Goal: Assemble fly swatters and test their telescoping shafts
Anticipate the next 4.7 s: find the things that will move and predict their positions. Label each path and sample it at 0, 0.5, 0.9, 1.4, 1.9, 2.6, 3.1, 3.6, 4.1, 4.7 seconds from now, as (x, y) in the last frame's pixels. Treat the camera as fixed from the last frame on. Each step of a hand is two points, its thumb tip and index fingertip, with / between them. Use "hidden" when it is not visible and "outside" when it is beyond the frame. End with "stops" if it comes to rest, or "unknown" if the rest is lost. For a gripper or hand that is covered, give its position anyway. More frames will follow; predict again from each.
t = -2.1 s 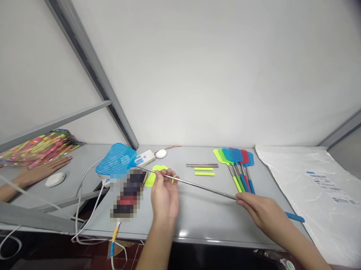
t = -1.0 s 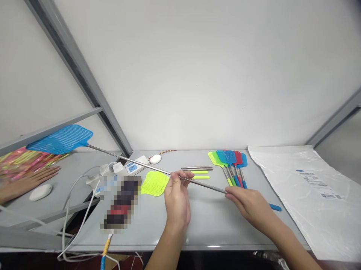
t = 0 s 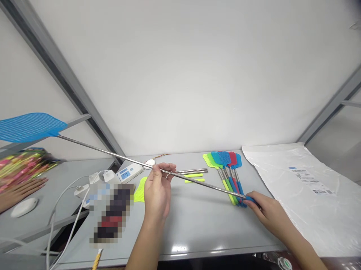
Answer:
blue telescopic fly swatter: (144, 165) (137, 162) (160, 170) (183, 187) (194, 191) (239, 171) (237, 169) (235, 173) stops
left hand: (156, 165)/(168, 166) (196, 181)/(205, 184) (178, 177)/(190, 180) (174, 180)/(185, 183) (164, 181)/(162, 171) (210, 183)/(212, 183) (225, 188)/(226, 183) (228, 191)/(227, 185) (227, 191)/(226, 186) (226, 189)/(225, 186)
right hand: (247, 201)/(246, 202) (224, 201)/(225, 205) (222, 202)/(225, 208) (216, 204)/(221, 213) (216, 203)/(222, 212) (241, 182)/(236, 185) (239, 170)/(238, 171) (235, 173)/(234, 173) (234, 173)/(234, 174) (238, 175)/(236, 174)

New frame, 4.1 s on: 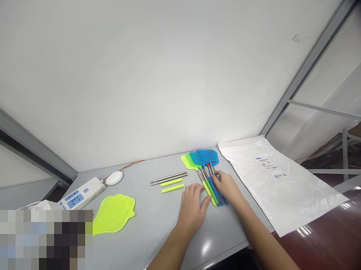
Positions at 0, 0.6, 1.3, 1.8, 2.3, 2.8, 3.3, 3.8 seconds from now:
neon green swatter head: (115, 213) (115, 213) (115, 213) (115, 213) (109, 219) (119, 215) (132, 239) (126, 238)
telescoping metal shaft: (169, 176) (169, 176) (169, 176) (169, 176) (162, 184) (169, 184) (163, 169) (207, 182)
neon green handle grip: (173, 188) (173, 188) (173, 188) (173, 188) (173, 188) (173, 188) (173, 188) (177, 196)
left hand: (208, 196)/(207, 191) (207, 195)/(206, 191) (211, 200)/(212, 195) (174, 211)/(176, 206) (133, 223)/(137, 219) (147, 216)/(150, 214) (178, 225)/(176, 225) (169, 202)/(170, 201)
right hand: (213, 174)/(213, 174) (217, 176)/(214, 174) (224, 182)/(219, 184) (218, 187)/(216, 183) (169, 178)/(170, 179) (167, 181)/(167, 183) (167, 171)/(167, 168) (206, 178)/(206, 189)

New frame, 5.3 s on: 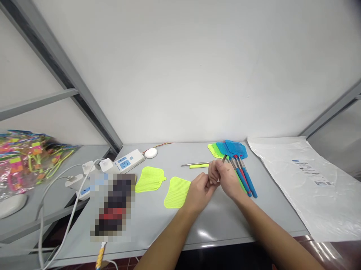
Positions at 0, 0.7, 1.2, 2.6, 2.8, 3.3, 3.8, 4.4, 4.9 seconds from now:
neon green swatter head: (178, 193) (178, 193) (178, 193) (199, 183) (220, 150) (215, 144) (215, 146) (212, 148) (206, 149)
telescoping metal shaft: (221, 166) (215, 169) (211, 177) (174, 167) (188, 168) (201, 177) (204, 177) (202, 176) (198, 178)
neon green handle grip: (211, 186) (212, 183) (207, 191) (179, 194) (188, 195) (195, 203) (196, 204) (194, 205) (191, 208)
left hand: (216, 183)/(211, 187) (216, 185)/(211, 191) (213, 186)/(213, 188) (177, 173)/(182, 177) (188, 170)/(191, 184) (199, 172)/(201, 193) (200, 172)/(204, 193) (199, 171)/(202, 189) (197, 171)/(198, 188)
right hand: (219, 160)/(219, 178) (214, 151)/(220, 169) (209, 162)/(216, 177) (197, 185)/(198, 181) (217, 152)/(215, 154) (214, 146)/(211, 152) (215, 147)/(214, 154) (212, 148)/(210, 153) (204, 151)/(205, 158)

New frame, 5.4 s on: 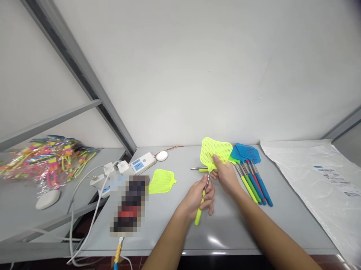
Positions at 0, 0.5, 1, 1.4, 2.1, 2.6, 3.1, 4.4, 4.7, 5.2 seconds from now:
neon green swatter head: (215, 153) (172, 148) (180, 165) (175, 169) (161, 162) (164, 155) (163, 140) (148, 117) (138, 119) (117, 120)
telescoping metal shaft: (208, 181) (191, 172) (201, 187) (202, 191) (201, 188) (204, 184) (211, 181) (207, 167) (206, 170) (196, 171)
neon green handle grip: (200, 209) (203, 187) (217, 204) (223, 210) (238, 214) (242, 213) (256, 220) hidden hidden (310, 241)
left hand: (205, 173)/(208, 190) (185, 169)/(197, 167) (193, 177)/(199, 178) (189, 177)/(194, 179) (189, 177)/(198, 183) (210, 183)/(220, 191) (202, 168)/(212, 175) (214, 171)/(224, 179) (202, 165)/(212, 171) (182, 158)/(191, 164)
right hand: (214, 155)/(213, 162) (200, 188)/(196, 181) (214, 205)/(206, 201) (221, 211)/(213, 206) (234, 217)/(225, 211) (238, 214)/(232, 215) (249, 217)/(247, 224) (243, 200)/(248, 211) (252, 206)/(255, 216) (241, 200)/(242, 210)

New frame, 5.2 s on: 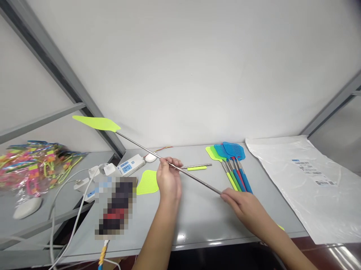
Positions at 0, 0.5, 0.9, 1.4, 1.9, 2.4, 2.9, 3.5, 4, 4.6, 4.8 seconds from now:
neon green swatter head: (98, 123) (115, 112) (94, 94) (92, 98) (93, 99) (102, 80) (91, 106) (106, 124) (115, 140) (143, 160) (162, 166)
telescoping metal shaft: (180, 170) (193, 165) (181, 157) (176, 156) (166, 152) (170, 145) (166, 157) (175, 167) (181, 175) (195, 186) (204, 189)
neon green handle grip: (278, 227) (292, 234) (273, 221) (256, 209) (243, 200) (233, 198) (232, 202) (236, 204) (236, 206) stops
left hand: (166, 158)/(175, 163) (188, 159)/(198, 162) (185, 159)/(195, 164) (169, 150)/(179, 156) (193, 165)/(203, 169) (217, 178)/(227, 184) (185, 165)/(196, 172) (173, 159)/(183, 165) (150, 156)/(163, 157) (159, 162)/(170, 161) (174, 168)/(185, 164)
right hand: (223, 195)/(224, 204) (236, 197)/(233, 201) (231, 194)/(229, 198) (235, 199)/(236, 204) (239, 199)/(238, 203) (231, 198)/(232, 205) (226, 200)/(230, 209) (231, 201)/(233, 210) (230, 204)/(232, 212) stops

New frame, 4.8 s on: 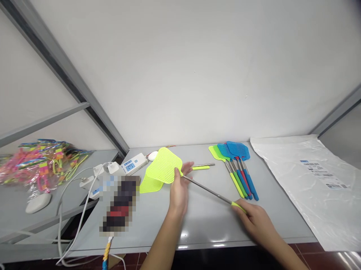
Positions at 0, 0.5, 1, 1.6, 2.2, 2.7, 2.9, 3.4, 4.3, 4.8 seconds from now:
neon green swatter head: (164, 165) (184, 166) (186, 160) (185, 162) (225, 144) (236, 141) (235, 143) (233, 145) stops
telescoping metal shaft: (207, 190) (211, 189) (204, 187) (205, 188) (236, 172) (244, 159) (241, 159) (241, 161) stops
neon green handle grip: (240, 208) (224, 201) (215, 203) (215, 200) (243, 190) (250, 177) (248, 177) (246, 175) (246, 176) (246, 179)
left hand: (176, 168)/(188, 163) (192, 171)/(198, 164) (193, 169)/(204, 168) (194, 171)/(203, 168) (214, 184)/(220, 183) (218, 189)/(223, 194) stops
right hand: (234, 207)/(237, 214) (218, 197)/(223, 208) (212, 194)/(213, 208) (211, 197)/(213, 203) (242, 186)/(239, 186) (246, 163)/(246, 168) (244, 163)/(245, 168) (243, 165)/(244, 170) (242, 168)/(244, 169) (249, 166)/(249, 172)

